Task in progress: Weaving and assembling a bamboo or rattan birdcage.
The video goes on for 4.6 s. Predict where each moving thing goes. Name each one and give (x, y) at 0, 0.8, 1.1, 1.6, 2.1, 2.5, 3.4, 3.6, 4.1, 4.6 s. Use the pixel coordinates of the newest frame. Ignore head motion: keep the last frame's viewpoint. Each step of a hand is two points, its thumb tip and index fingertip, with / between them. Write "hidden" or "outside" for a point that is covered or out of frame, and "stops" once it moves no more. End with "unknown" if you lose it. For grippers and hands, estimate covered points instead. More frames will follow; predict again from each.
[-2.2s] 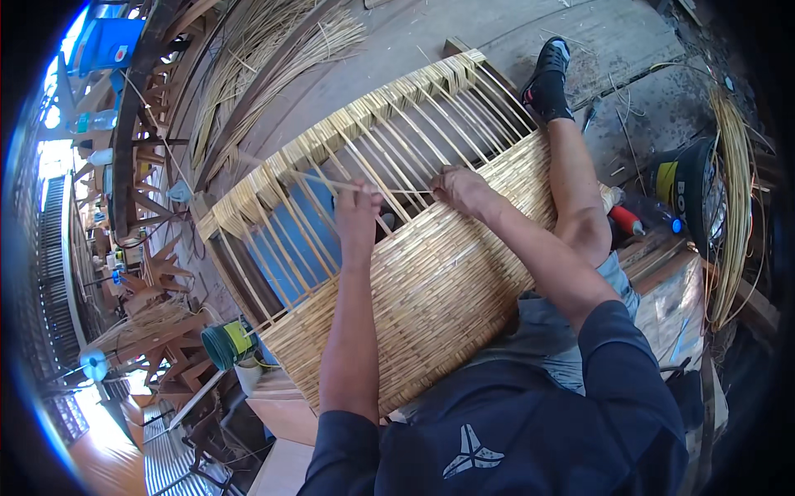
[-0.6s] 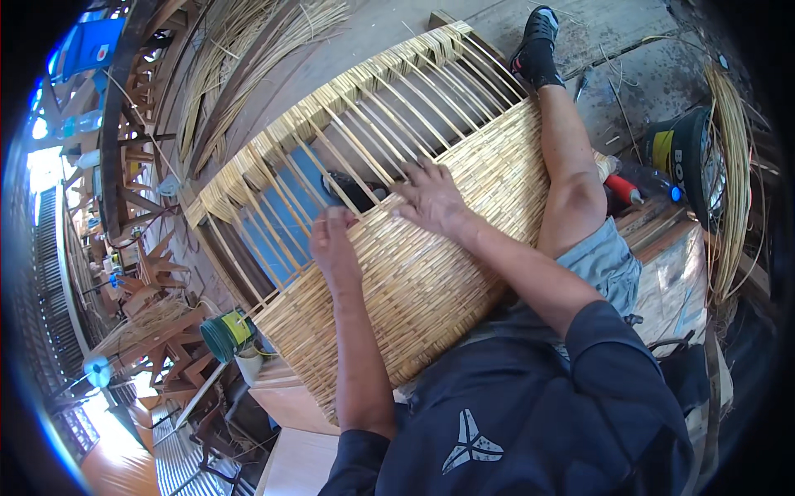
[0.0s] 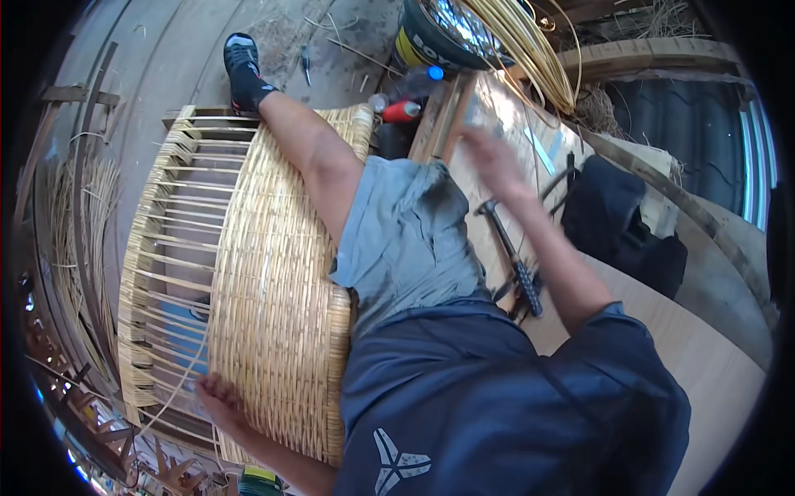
black-handled metal snips: (517, 290) (523, 289) (530, 289) (494, 276) (300, 356) (239, 327) (241, 379) (241, 368) (252, 348) (386, 254)
short pale rattan strip: (176, 391) (176, 391) (176, 391) (176, 391) (205, 439) (211, 434) (207, 429) (196, 406) (225, 341) hidden
left hand: (195, 376)/(208, 370) (217, 278)/(214, 273) (219, 273)/(217, 264) (227, 253)/(219, 239) (213, 368)/(212, 372) (210, 391)/(215, 399) (209, 439)/(222, 452) (204, 441)/(216, 453) (245, 371)/(244, 370) (193, 337)/(189, 332)
right hand: (460, 152)/(455, 141) (530, 273)/(533, 278) (528, 280)/(532, 277) (533, 207)/(523, 201) (425, 278)/(405, 272) (281, 275)/(302, 293) (223, 364)/(256, 369) (222, 368)/(259, 365) (302, 324)/(320, 292) (415, 208)/(423, 192)

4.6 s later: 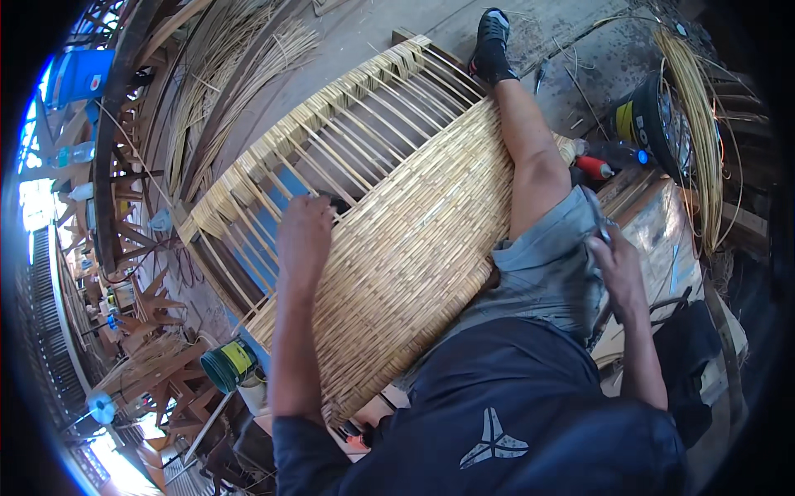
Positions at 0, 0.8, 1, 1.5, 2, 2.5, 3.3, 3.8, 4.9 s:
black-handled metal snips: (607, 254) (630, 318) (628, 320) stops
coiled bundle of rattan strips: (696, 136) (696, 136) (696, 136) (696, 136) (696, 136) (696, 136) (702, 143) (714, 126) (698, 146)
left hand: (335, 211)/(331, 203) (318, 222)/(321, 222) (313, 219)/(312, 220) (323, 226)/(314, 221) (349, 248)/(332, 229) (393, 219)/(384, 196) (506, 265)/(503, 247) (503, 250)/(501, 234) (465, 237)/(463, 227)
right hand: (591, 245)/(597, 238) (630, 304)/(633, 306) (627, 306)/(632, 310) (619, 313)/(636, 309) (687, 247)/(693, 240) (679, 240)/(678, 233) (669, 130)/(671, 131) (721, 171)/(716, 177) (694, 164)/(688, 179)

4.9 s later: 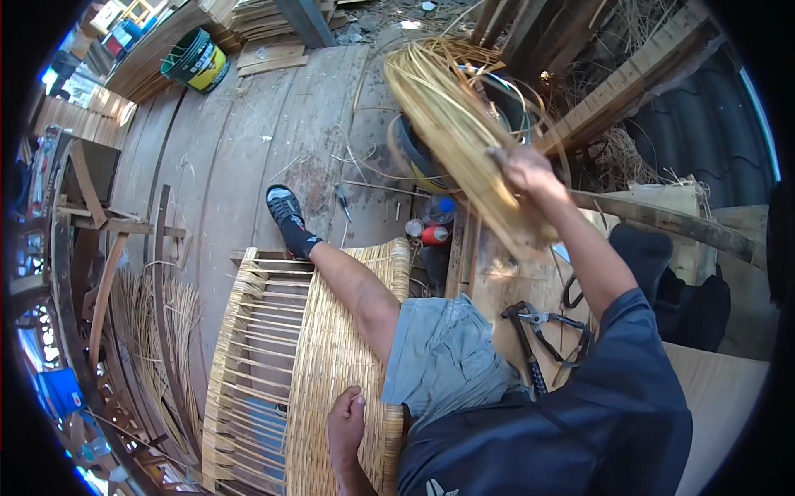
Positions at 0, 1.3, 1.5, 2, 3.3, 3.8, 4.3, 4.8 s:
long golden rattan strand: hidden (431, 240) (156, 85) (384, 224) (327, 263) (312, 244) (346, 221) (378, 252)
left hand: (359, 399)/(357, 390) (304, 330)/(298, 304) (357, 172)/(325, 119) (290, 313)/(316, 301) (219, 363)/(229, 353) (192, 346)/(199, 330) (243, 296)/(259, 271) (292, 299)/(311, 275)
right hand: (493, 148)/(506, 158) outside unknown

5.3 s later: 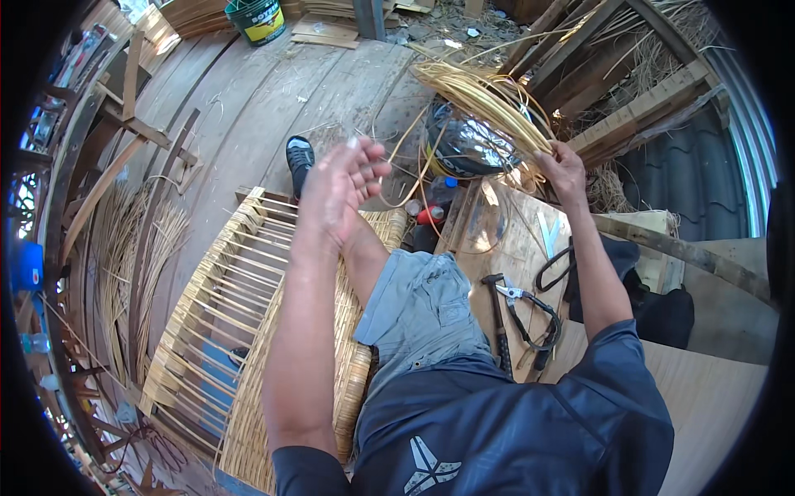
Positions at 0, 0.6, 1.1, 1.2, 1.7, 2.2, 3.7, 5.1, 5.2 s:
black-handled metal snips: (528, 311) (528, 311) (537, 310) (543, 289) (495, 253) (511, 264) (520, 321) stops
coiled bundle of rattan strips: (487, 105) (451, 153) (449, 149) (454, 149) (468, 148) (457, 156) (502, 127) (477, 149) (477, 149)
long brown-streaked rattan strip: hidden hidden hidden hidden hidden hidden (476, 200) (475, 250) (450, 250)
left hand: (354, 142)/(374, 147) (443, 173)/(455, 178) (438, 169)/(454, 174) (441, 170)/(458, 175) (470, 173)/(491, 185) (468, 179)/(476, 186) (483, 241)/(478, 235) (491, 253)/(491, 264) (469, 266)/(463, 274)
right hand: (536, 158)/(545, 151) (535, 258)/(540, 243) (528, 310)/(532, 286) (526, 298)/(529, 281) (490, 241)/(468, 250) (503, 264)/(497, 276) (535, 199)/(546, 194) (481, 372)/(466, 356) (502, 321)/(488, 306)

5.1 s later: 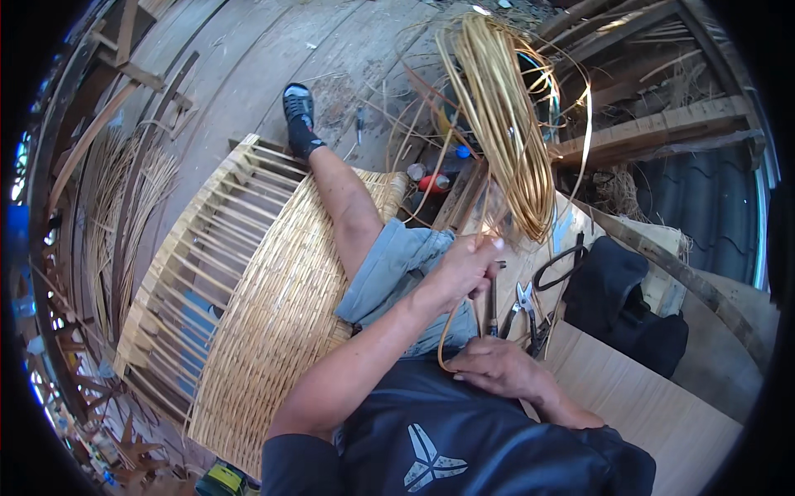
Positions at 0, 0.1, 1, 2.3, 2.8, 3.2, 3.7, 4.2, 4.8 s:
long brown-streaked rattan strip: (482, 236) (454, 231) (240, 361) (268, 316) (253, 307) (269, 321) (271, 320) (208, 333) (214, 324)
left hand: (499, 242)/(496, 252) (474, 254)/(464, 260) outside (249, 364)/(259, 363) (221, 370)/(224, 369) (238, 382)/(243, 393) (237, 388)/(239, 393) (199, 344)/(212, 352) (96, 377)/(105, 376)
right hand: (468, 372)/(455, 355) (501, 325)/(489, 304) (240, 231)/(241, 231) (290, 243)/(284, 239) (348, 170)/(343, 164) (356, 165)/(353, 160) (353, 168)/(350, 163) (540, 205)/(536, 216) (562, 307)/(564, 304)

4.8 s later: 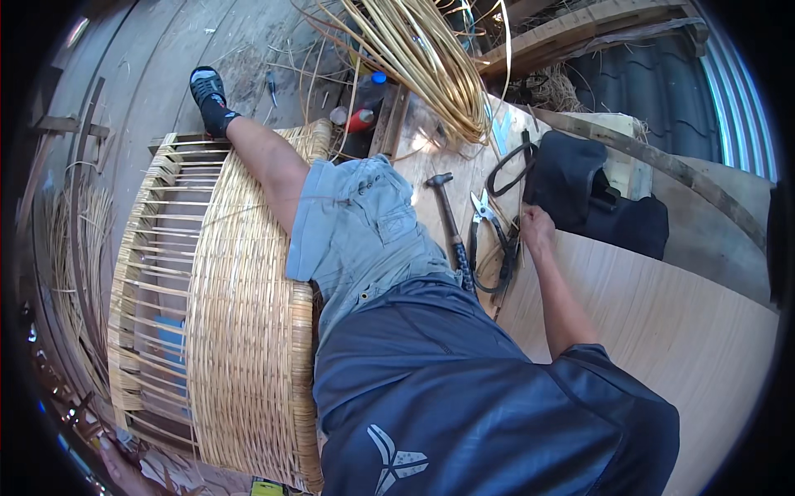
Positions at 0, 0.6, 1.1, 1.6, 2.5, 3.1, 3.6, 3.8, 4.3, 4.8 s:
long brown-streaked rattan strip: (176, 331) (180, 320) (219, 290) (208, 276) (207, 354) (226, 366) (234, 353) (235, 356) (203, 329) (173, 372)
small knife with black-wrapped wooden handle: (507, 267) (507, 267) (507, 267) (512, 254) (293, 296) (242, 306) (258, 340) (255, 330) (291, 80) (370, 1)
left hand: (98, 438)/(106, 434) (206, 393)/(201, 389) (235, 349)/(224, 340) (220, 303)/(214, 303) (223, 414)/(236, 419) (243, 424)/(255, 427) (243, 375)/(248, 379) (242, 387)/(242, 388) (248, 477)/(247, 478) outside
right hand: (525, 211)/(527, 209) (445, 197)/(443, 192) (512, 195)/(510, 191) (516, 256)/(520, 253) (270, 285)/(272, 284) (216, 301)/(217, 302) (232, 342)/(235, 340) (227, 325)/(233, 327) (310, 34)/(308, 39) outside

